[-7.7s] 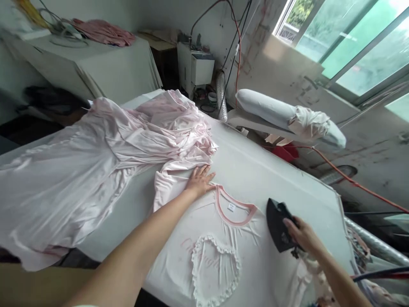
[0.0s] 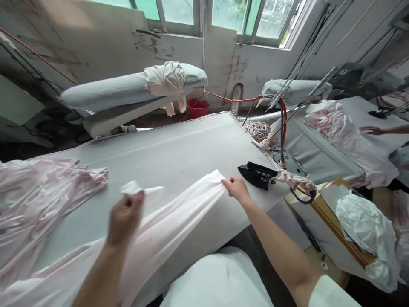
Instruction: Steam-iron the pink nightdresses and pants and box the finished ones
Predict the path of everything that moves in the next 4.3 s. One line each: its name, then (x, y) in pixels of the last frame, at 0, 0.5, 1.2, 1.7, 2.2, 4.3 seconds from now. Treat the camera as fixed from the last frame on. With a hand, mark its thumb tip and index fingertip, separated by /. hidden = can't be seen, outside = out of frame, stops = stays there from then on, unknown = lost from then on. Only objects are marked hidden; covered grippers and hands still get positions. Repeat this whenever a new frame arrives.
black steam iron: (257, 175) (257, 175) (257, 175) (255, 176) (194, 197) (245, 175)
pink nightdress with ruffled heart: (131, 256) (121, 254) (122, 250) (103, 276) (91, 286) (140, 167)
left hand: (160, 187)/(156, 199) (221, 189)/(217, 195) (219, 180)/(219, 179) (218, 181)/(216, 175) (97, 247)/(99, 250) (105, 179)/(109, 187)
right hand: (221, 181)/(228, 188) (225, 192)/(225, 198) (227, 198)/(229, 202) (250, 173)/(252, 171) (187, 182)/(192, 184) (205, 157)/(202, 160)

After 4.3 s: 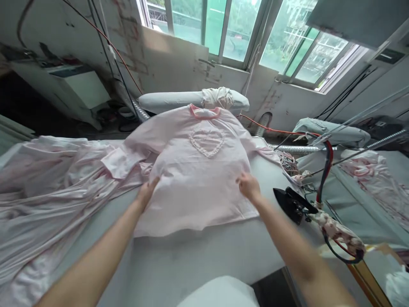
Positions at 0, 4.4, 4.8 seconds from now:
pink nightdress with ruffled heart: (198, 171) (176, 247) (190, 237)
left hand: (160, 172)/(157, 179) (139, 224)/(132, 230) (194, 195)/(193, 201)
right hand: (248, 175)/(243, 177) (166, 195)/(169, 200) (205, 175)/(200, 173)

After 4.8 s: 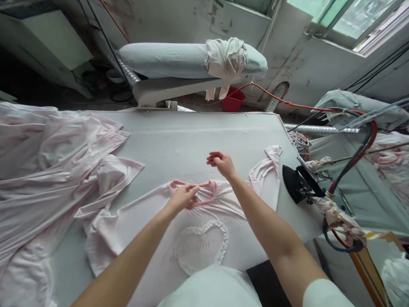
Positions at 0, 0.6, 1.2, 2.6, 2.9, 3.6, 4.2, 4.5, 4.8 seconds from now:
black steam iron: (299, 183) (299, 183) (299, 183) (299, 183) (299, 183) (299, 183) (299, 184) (303, 200) (248, 214)
pink nightdress with ruffled heart: (192, 235) (206, 229) (203, 227) (214, 221) (205, 220) (205, 228) (205, 233) stops
right hand: (209, 161)/(203, 158) (273, 185)/(274, 185) (231, 219)/(237, 203) (243, 219)/(248, 208) (227, 209)/(235, 195) (267, 181)/(270, 183) (301, 171)/(304, 165) (298, 195)/(298, 197) (241, 207)/(245, 207)

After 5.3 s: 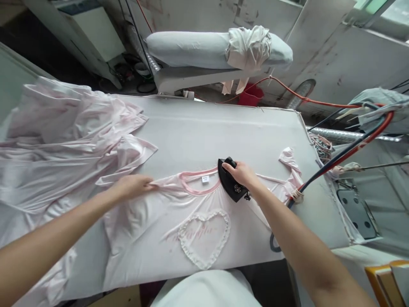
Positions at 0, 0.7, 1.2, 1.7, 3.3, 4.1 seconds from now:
black steam iron: (232, 180) (229, 176) (200, 185) (185, 177) (234, 146) (245, 148)
pink nightdress with ruffled heart: (195, 226) (192, 227) (189, 227) (182, 227) (194, 219) (201, 226)
left hand: (164, 181)/(154, 184) (174, 167)/(177, 168) (177, 166)/(179, 167) (125, 179)/(117, 189) (152, 206)/(131, 194) (172, 189)/(176, 179)
right hand: (223, 163)/(228, 170) (226, 163)/(230, 169) (192, 196)/(202, 191) (173, 169)/(188, 173) unknown

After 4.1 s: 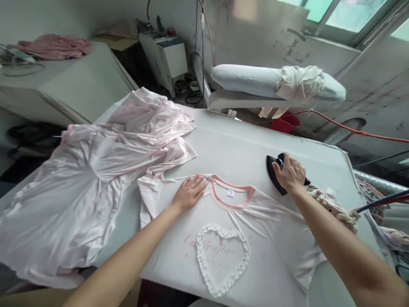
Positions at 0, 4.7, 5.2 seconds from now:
black steam iron: (281, 173) (350, 267) (350, 267)
pink long-sleeved nightdress: (77, 188) (35, 194) (146, 204)
right hand: (278, 160)/(288, 153) (125, 181)/(120, 195) (285, 191)/(275, 183)

